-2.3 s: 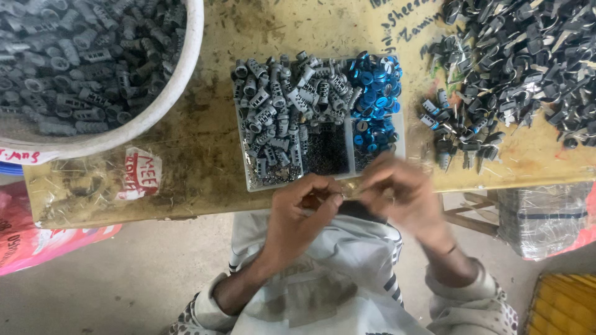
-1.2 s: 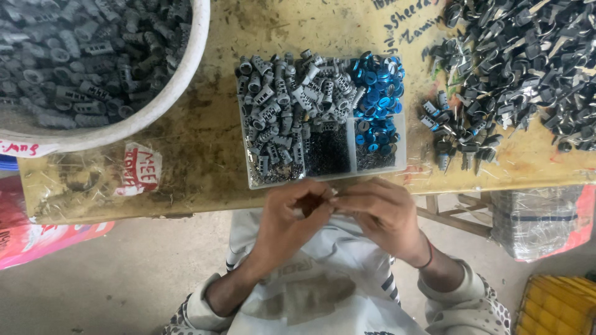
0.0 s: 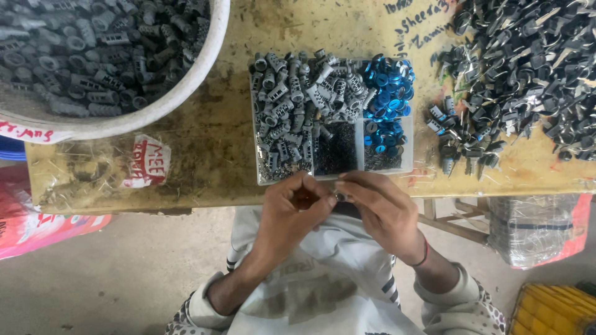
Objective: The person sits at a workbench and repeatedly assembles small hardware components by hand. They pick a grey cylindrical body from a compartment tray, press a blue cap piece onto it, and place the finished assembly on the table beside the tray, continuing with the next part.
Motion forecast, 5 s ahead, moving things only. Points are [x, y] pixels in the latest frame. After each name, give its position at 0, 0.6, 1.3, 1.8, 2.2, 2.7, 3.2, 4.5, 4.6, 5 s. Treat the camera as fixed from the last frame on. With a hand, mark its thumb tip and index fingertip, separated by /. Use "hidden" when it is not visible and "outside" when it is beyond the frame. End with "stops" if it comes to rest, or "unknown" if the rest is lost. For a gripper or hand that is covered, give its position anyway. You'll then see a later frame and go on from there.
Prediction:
bunch of keys with blue-capped lock cylinders: [463, 136] [463, 136] [463, 136] [463, 136] [463, 136] [479, 156] [420, 195] [472, 137] stops
blue cap: hidden hidden [367, 195] [339, 202] [343, 210] [350, 211] hidden hidden hidden hidden
left hand: [331, 201]/[326, 200] [343, 210]/[339, 195] [332, 218]/[345, 210] [341, 210]/[336, 183] [340, 214]/[341, 198] [345, 215]/[353, 198] [348, 225]/[351, 208] [284, 186]/[275, 176] [281, 187]/[270, 179] [287, 182]/[287, 175]
right hand: [353, 193]/[344, 183] [341, 212]/[347, 183] [378, 198]/[369, 184] [347, 208]/[349, 191] [420, 173]/[407, 166] [525, 160]/[521, 157] [390, 225]/[360, 193] [345, 163]/[343, 150] [342, 162]/[341, 155] [334, 160]/[338, 156]

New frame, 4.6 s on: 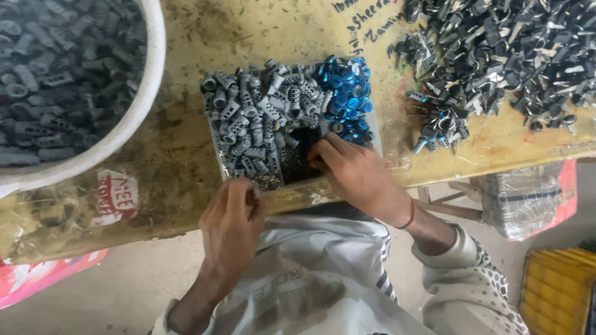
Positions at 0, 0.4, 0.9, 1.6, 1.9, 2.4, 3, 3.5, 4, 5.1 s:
grey lock cylinder body: hidden hidden hidden hidden hidden [293, 141] [293, 141] [293, 141] [293, 141] [315, 200]
left hand: [264, 198]/[251, 192] [267, 193]/[266, 186] [307, 181]/[308, 171] [307, 187]/[306, 176] [307, 188]/[308, 180] [316, 196]/[318, 189] [317, 209]/[321, 201] [314, 211]/[317, 203] [307, 209]/[312, 207] [311, 206]/[309, 206]
right hand: [319, 165]/[318, 157] [312, 164]/[315, 159] [327, 168]/[314, 169] [317, 176]/[313, 161] [362, 160]/[362, 153] [342, 196]/[338, 192] [335, 211]/[335, 205] [325, 213]/[323, 203] [341, 163]/[334, 160] [331, 196]/[318, 189]

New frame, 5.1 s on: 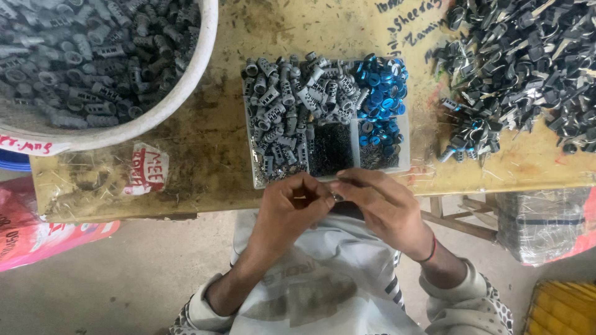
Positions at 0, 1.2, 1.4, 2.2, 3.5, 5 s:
bunch of keys with blue-capped lock cylinders: [469, 134] [469, 134] [469, 134] [469, 134] [441, 211] [459, 126]
grey lock cylinder body: [335, 195] [344, 207] [342, 197] [339, 200] hidden hidden
blue cap: hidden hidden [381, 150] [340, 202] [363, 209] hidden
left hand: [328, 202]/[325, 202] [334, 213]/[337, 206] [335, 206]/[336, 198] [328, 221]/[336, 195] [358, 218]/[366, 198] [276, 185]/[278, 172]
right hand: [349, 194]/[338, 185] [387, 150]/[392, 142] [384, 160]/[387, 135] [349, 204]/[346, 188] [427, 207]/[432, 191] [346, 167]/[336, 157]

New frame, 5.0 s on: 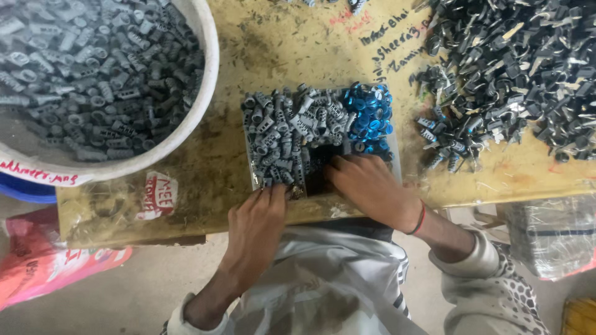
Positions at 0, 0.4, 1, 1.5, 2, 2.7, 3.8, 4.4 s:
left hand: [278, 205]/[281, 193] [292, 203]/[285, 200] [327, 190]/[329, 180] [330, 195]/[327, 185] [328, 204]/[328, 195] [325, 206]/[326, 200] [333, 232]/[336, 225] [334, 243]/[336, 239]
right hand: [345, 186]/[336, 176] [339, 184]/[334, 174] [345, 188]/[337, 193] [339, 197]/[344, 189] [378, 178]/[371, 166] [379, 175]/[379, 166] [342, 233]/[341, 225] [320, 163]/[327, 152]

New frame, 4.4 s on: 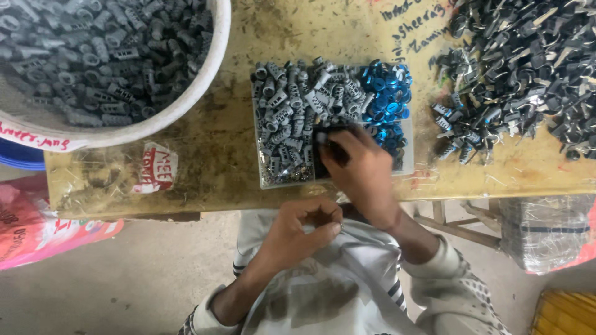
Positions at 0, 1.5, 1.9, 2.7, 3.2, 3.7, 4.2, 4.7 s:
grey lock cylinder body: [322, 138] [348, 206] [343, 207] [340, 204] [355, 220] [348, 210] [353, 210] hidden
blue cap: hidden hidden hidden hidden hidden [386, 157] [360, 213] [352, 216]
left hand: [335, 228]/[337, 224] [338, 217]/[335, 213] [335, 216]/[331, 212] [343, 213]/[343, 202] [351, 231]/[354, 220] [343, 215]/[346, 213] [338, 224]/[347, 214] [346, 229]/[348, 209]
right hand: [326, 146]/[335, 135] [353, 212]/[348, 195] [362, 211]/[343, 199] [342, 225]/[344, 190] [392, 145]/[394, 138] [393, 163]/[386, 147] [365, 211]/[354, 197] [346, 221]/[344, 198]

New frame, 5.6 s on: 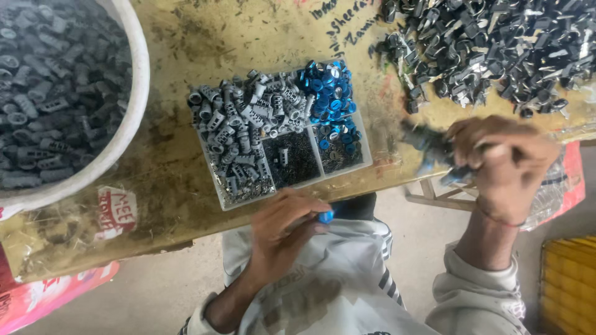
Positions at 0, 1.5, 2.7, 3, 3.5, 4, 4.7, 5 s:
bunch of keys with blue-capped lock cylinders: [442, 154] [393, 131] stops
left hand: [330, 223]/[328, 204] [261, 194]/[258, 187] [262, 200]/[260, 192] [281, 193]/[282, 187] [299, 190]/[292, 168] [301, 179]/[299, 167] [299, 180]/[295, 169] [302, 182]/[305, 168]
right hand: [495, 147]/[481, 146] [371, 140]/[366, 129] [315, 163]/[315, 153] [320, 158]/[318, 152] [321, 161]/[319, 162] [315, 169]/[312, 167] [311, 173]/[312, 165] [311, 174]/[313, 164]

